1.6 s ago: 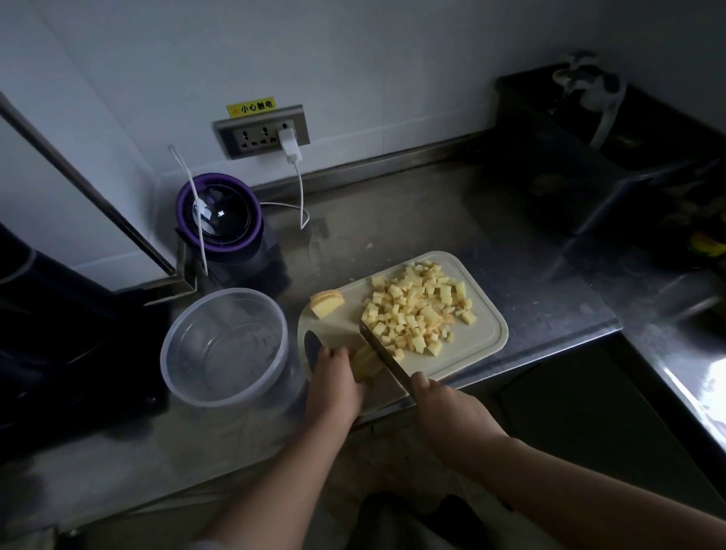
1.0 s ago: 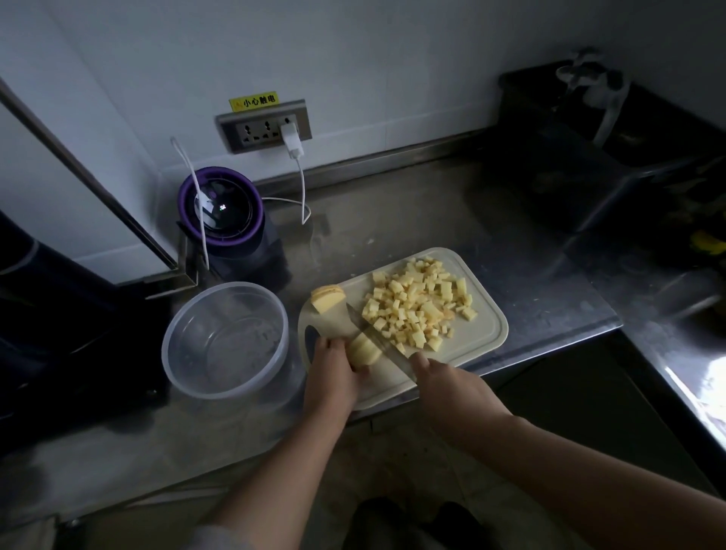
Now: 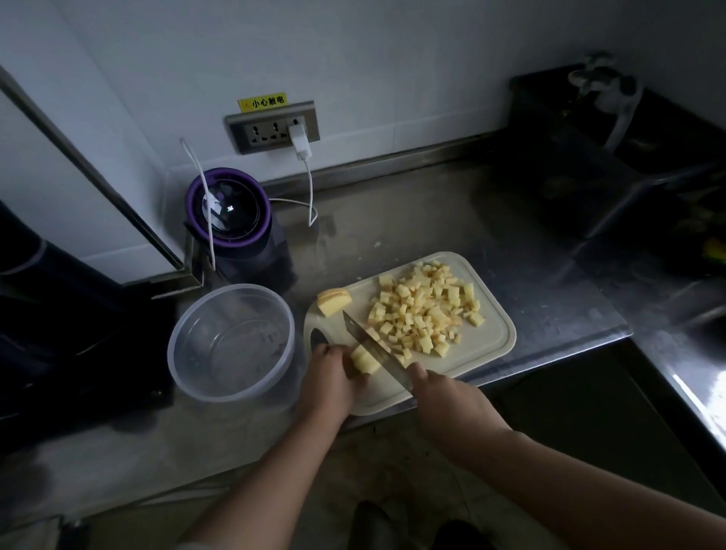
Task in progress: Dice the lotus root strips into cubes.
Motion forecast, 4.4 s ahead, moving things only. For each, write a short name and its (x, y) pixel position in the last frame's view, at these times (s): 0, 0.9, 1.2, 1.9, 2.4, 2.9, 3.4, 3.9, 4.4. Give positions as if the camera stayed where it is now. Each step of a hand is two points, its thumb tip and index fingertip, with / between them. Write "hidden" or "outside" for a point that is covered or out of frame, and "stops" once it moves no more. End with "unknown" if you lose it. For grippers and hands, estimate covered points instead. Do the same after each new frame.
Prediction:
steel kitchen cleaver: (380, 353) (391, 345) (421, 322) (395, 361) (395, 333) (395, 334) (395, 332) (402, 330) (400, 359)
bunch of lotus root strips: (364, 359) (367, 350) (388, 338) hidden hidden hidden hidden hidden hidden
pale yellow lotus root slice: (335, 304) (335, 304) (335, 304) (345, 299) (345, 315) (345, 319) (344, 319) (363, 355) (374, 357)
left hand: (366, 365)/(355, 349) (369, 354)/(361, 343) (386, 340)/(379, 325) (332, 298)/(338, 283) (332, 310)/(338, 295) (320, 321)/(343, 302) (331, 317)/(337, 306) (367, 351)/(358, 340) (371, 360)/(369, 356)
right hand: (415, 393)/(402, 364) (428, 380)/(413, 356) (457, 359)/(442, 337) (433, 387)/(419, 368) (428, 365)/(417, 337) (429, 362)/(419, 336) (430, 360)/(419, 334) (437, 360)/(426, 344) (436, 397)/(420, 369)

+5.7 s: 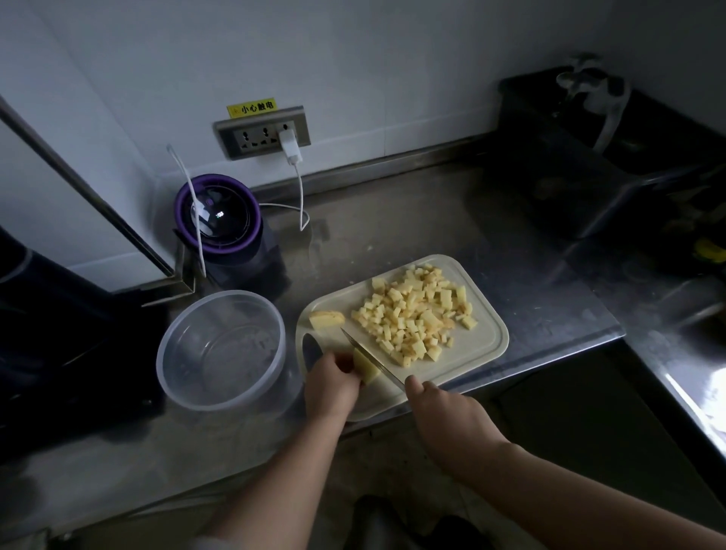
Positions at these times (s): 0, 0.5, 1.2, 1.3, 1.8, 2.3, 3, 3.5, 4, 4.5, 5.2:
steel kitchen cleaver: (379, 363) (377, 361) (374, 367) (373, 367) (371, 365) (368, 370) (394, 340) (414, 333) (383, 361) (380, 368) (374, 368)
left hand: (358, 362)/(350, 357) (356, 365)/(354, 355) (358, 366)/(349, 359) (355, 366)/(349, 360) (357, 367)/(350, 362) (355, 367)/(346, 360) (344, 358)/(348, 347) (363, 369)/(372, 334) (376, 372)/(360, 352) (365, 367)/(358, 353) (355, 373)/(352, 359)
right hand: (413, 410)/(401, 375) (411, 405)/(399, 372) (408, 411)/(394, 379) (404, 410)/(391, 378) (408, 411)/(393, 380) (403, 416)/(388, 381) (428, 384)/(418, 360) (442, 377)/(437, 348) (422, 403)/(407, 373) (419, 405)/(402, 374) (416, 405)/(398, 378)

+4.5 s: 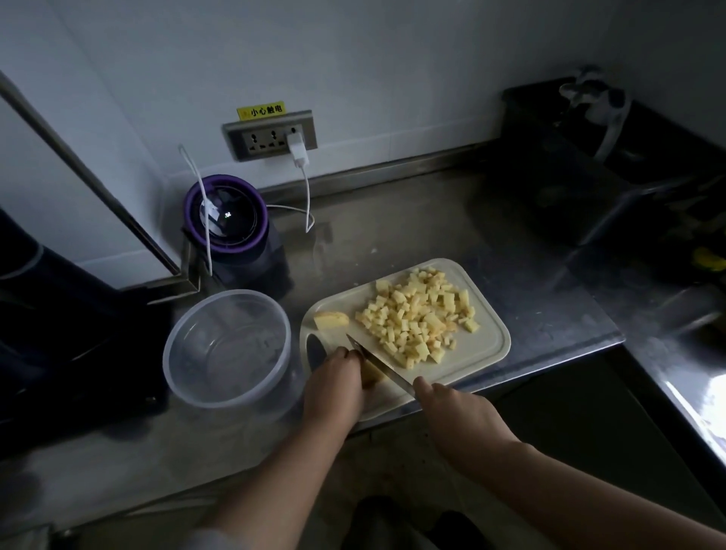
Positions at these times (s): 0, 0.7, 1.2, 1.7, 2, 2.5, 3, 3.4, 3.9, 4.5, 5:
steel kitchen cleaver: (385, 369) (379, 369) (375, 375) (397, 339) (409, 328) (391, 366) (396, 354) (384, 345) (376, 320) (377, 359) (385, 345)
pale yellow lotus root slice: (372, 370) (367, 371) (366, 370) (378, 356) (378, 352) hidden hidden hidden hidden hidden hidden
pale yellow lotus root slice: (331, 320) (331, 320) (331, 320) (331, 320) (331, 320) (339, 309) (331, 347) (355, 375) (357, 369) (359, 376) (361, 369)
pile of diced lotus root: (416, 315) (416, 315) (416, 315) (416, 315) (416, 315) (416, 315) (414, 306) (412, 301) (411, 293) (411, 313) (411, 313)
left hand: (369, 368)/(362, 354) (359, 374)/(356, 360) (358, 376)/(356, 358) (365, 352)/(362, 342) (367, 348)/(360, 330) (320, 301)/(326, 295) (327, 348)/(323, 334) (351, 369)/(348, 360) (351, 366)/(346, 357) (359, 380)/(349, 371) (357, 372)/(351, 362)
right hand: (423, 406)/(406, 375) (419, 406)/(402, 378) (410, 418)/(395, 380) (431, 380)/(419, 354) (441, 367)/(430, 347) (430, 387)/(419, 372) (436, 347)/(431, 350) (423, 338)/(422, 344) (410, 323)/(411, 332) (420, 384)/(403, 364) (422, 370)/(405, 351)

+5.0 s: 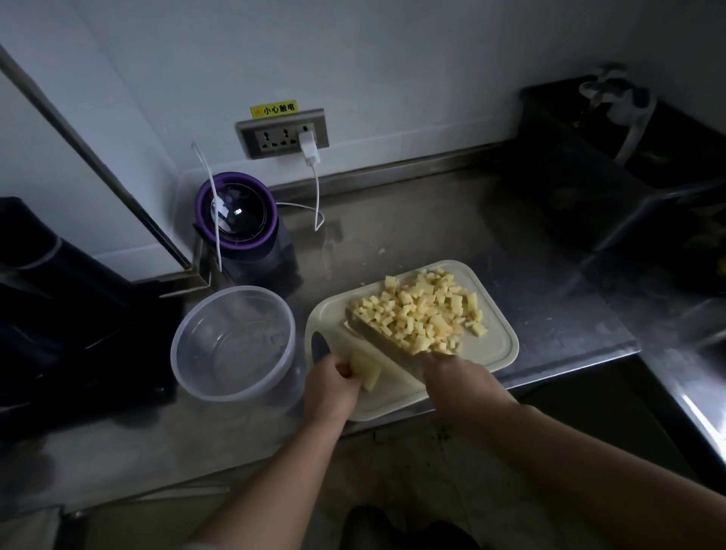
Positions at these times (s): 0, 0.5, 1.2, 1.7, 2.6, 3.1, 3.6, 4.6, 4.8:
steel kitchen cleaver: (389, 346) (374, 363) (371, 362) (381, 360) (369, 366) (369, 368) (364, 371) (423, 333) (423, 336)
left hand: (361, 372)/(354, 361) (364, 371)/(355, 362) (352, 372)/(352, 366) (355, 367)/(349, 363) (352, 370)/(354, 367) (355, 370)/(353, 369) (354, 372)/(350, 370) (360, 373)/(377, 346) (366, 379)/(378, 346)
right hand: (425, 373)/(409, 353) (418, 393)/(398, 362) (408, 398)/(393, 367) (419, 399)/(401, 369) (403, 412)/(390, 377) (409, 407)/(393, 383) (400, 419)/(387, 378) (455, 372)/(450, 350) (462, 381)/(450, 345)

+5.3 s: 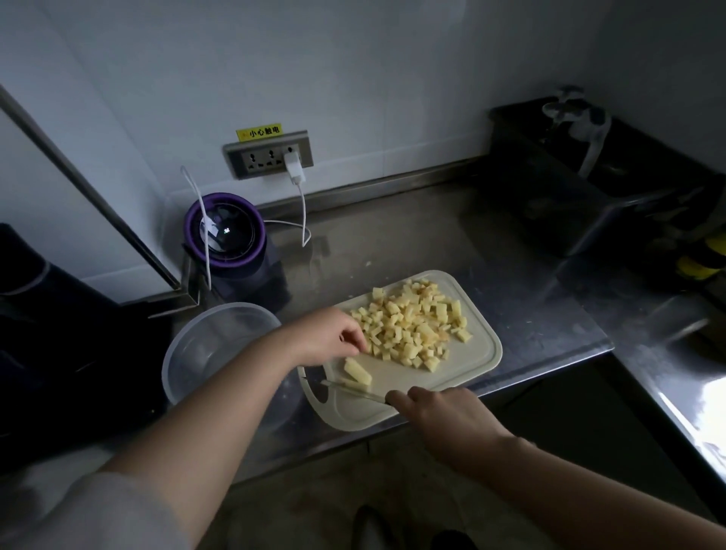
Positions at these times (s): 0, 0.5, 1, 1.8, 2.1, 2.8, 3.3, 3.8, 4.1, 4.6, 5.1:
steel kitchen cleaver: (360, 392) (362, 388) (407, 364) (410, 331) (409, 332) (409, 340) (403, 361) (396, 376) (396, 377) (394, 372) (384, 379)
pale yellow lotus root slice: (356, 375) (360, 380) (356, 377) (361, 383) (360, 382) (366, 383) (374, 383) (369, 384) stops
left hand: (360, 348)/(371, 347) (357, 373)/(358, 375) (344, 347)/(353, 353) (365, 374)/(368, 368) (363, 387)/(367, 372) (367, 386)/(370, 357) (386, 388)/(364, 358) (366, 395)/(357, 377) (375, 396)/(359, 370) (373, 386)/(358, 367) (366, 383)/(358, 373)
right hand: (409, 413)/(383, 381) (402, 408)/(381, 381) (461, 373)/(431, 351) (450, 349)/(436, 341) (449, 355)/(435, 344) (448, 363)/(437, 353) (442, 383)/(435, 378) (434, 401)/(421, 394) (434, 403)/(418, 390) (437, 400)/(415, 379) (428, 416)/(408, 391)

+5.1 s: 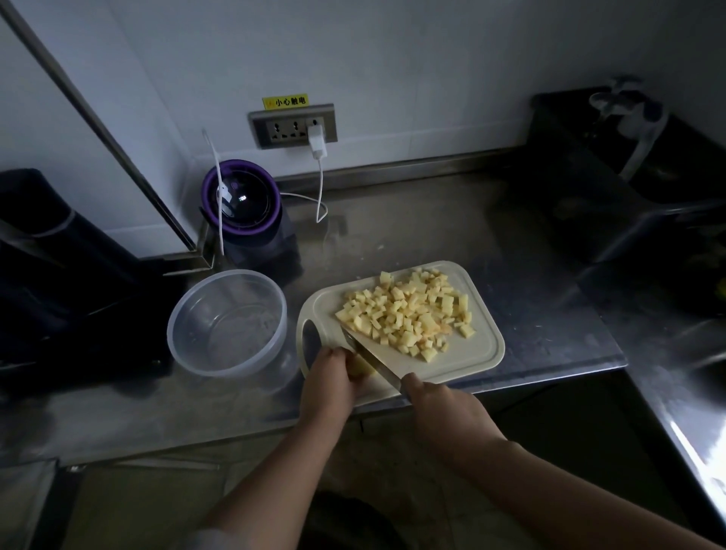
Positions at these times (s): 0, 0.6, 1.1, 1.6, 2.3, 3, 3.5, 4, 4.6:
steel kitchen cleaver: (377, 363) (381, 351) (393, 345) (390, 350) (372, 359) (362, 368) (380, 338) (428, 302) (438, 291)
left hand: (361, 364)/(354, 353) (363, 371)/(355, 350) (370, 364)/(358, 346) (365, 367)/(353, 350) (353, 369)/(348, 355) (349, 366)/(345, 360) (354, 355)/(353, 349) (355, 329)/(354, 314) (394, 271)/(402, 260)
right hand: (415, 405)/(399, 378) (413, 387)/(403, 364) (423, 379)/(414, 353) (425, 384)/(415, 357) (407, 401)/(394, 376) (395, 414)/(384, 380) (419, 373)/(404, 343) (476, 339)/(466, 300) (481, 324)/(463, 285)

